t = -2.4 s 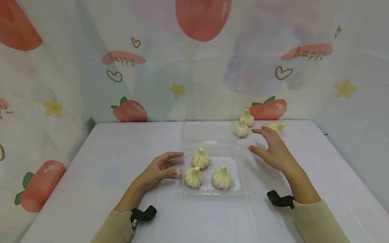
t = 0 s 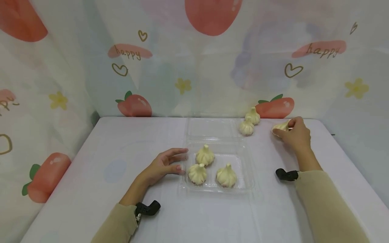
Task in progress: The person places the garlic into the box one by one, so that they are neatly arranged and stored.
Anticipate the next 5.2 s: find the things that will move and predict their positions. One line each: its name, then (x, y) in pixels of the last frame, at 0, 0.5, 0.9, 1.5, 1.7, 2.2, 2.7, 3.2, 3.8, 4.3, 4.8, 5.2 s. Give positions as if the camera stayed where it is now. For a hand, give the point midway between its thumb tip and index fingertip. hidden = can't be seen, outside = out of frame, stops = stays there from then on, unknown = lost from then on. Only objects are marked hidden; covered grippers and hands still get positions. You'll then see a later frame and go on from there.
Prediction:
garlic bulb: (281, 129) (272, 129) (263, 131) (246, 139) (241, 143) (233, 147) (228, 153) (226, 160) (225, 161) (219, 162) stops
garlic bulb: (227, 176) (227, 176) (227, 176) (227, 176) (227, 176) (227, 176) (227, 176) (227, 176) (224, 179) (214, 178) stops
right hand: (288, 128) (281, 122) (268, 125) (248, 135) (243, 139) (236, 144) (231, 151) (229, 160) (233, 165) (224, 168) (230, 162) (235, 152)

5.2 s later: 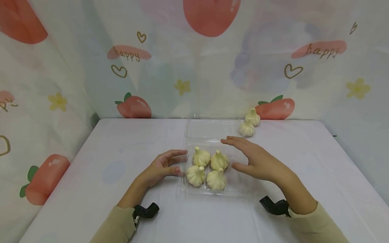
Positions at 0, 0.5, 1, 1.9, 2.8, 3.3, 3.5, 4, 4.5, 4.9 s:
right hand: (234, 153) (241, 145) (241, 144) (239, 146) (237, 148) (236, 150) (236, 151) (236, 153) stops

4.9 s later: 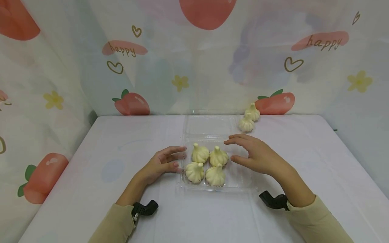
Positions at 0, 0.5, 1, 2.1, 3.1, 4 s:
right hand: (235, 151) (235, 151) (235, 152) (235, 153) (235, 154) (254, 122)

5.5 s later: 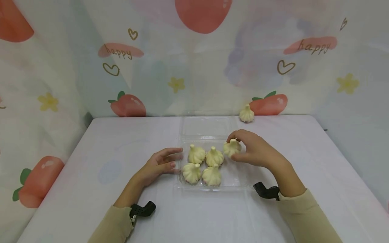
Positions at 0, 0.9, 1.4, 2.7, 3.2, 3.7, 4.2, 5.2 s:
garlic bulb: (232, 148) (228, 157) stops
garlic bulb: (246, 114) (246, 114) (246, 114) (246, 121) (255, 134) (241, 166) (232, 175) (231, 180)
right hand: (237, 151) (237, 155) (248, 131) (252, 118) (259, 132) (244, 166) (235, 176) (242, 128)

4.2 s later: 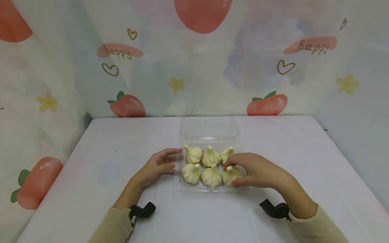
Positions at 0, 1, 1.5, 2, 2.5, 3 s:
left hand: (185, 158) (186, 159) (181, 148) (182, 183) (187, 190) (188, 189)
right hand: (235, 177) (242, 129) (257, 146) (257, 163) (259, 179) (258, 193)

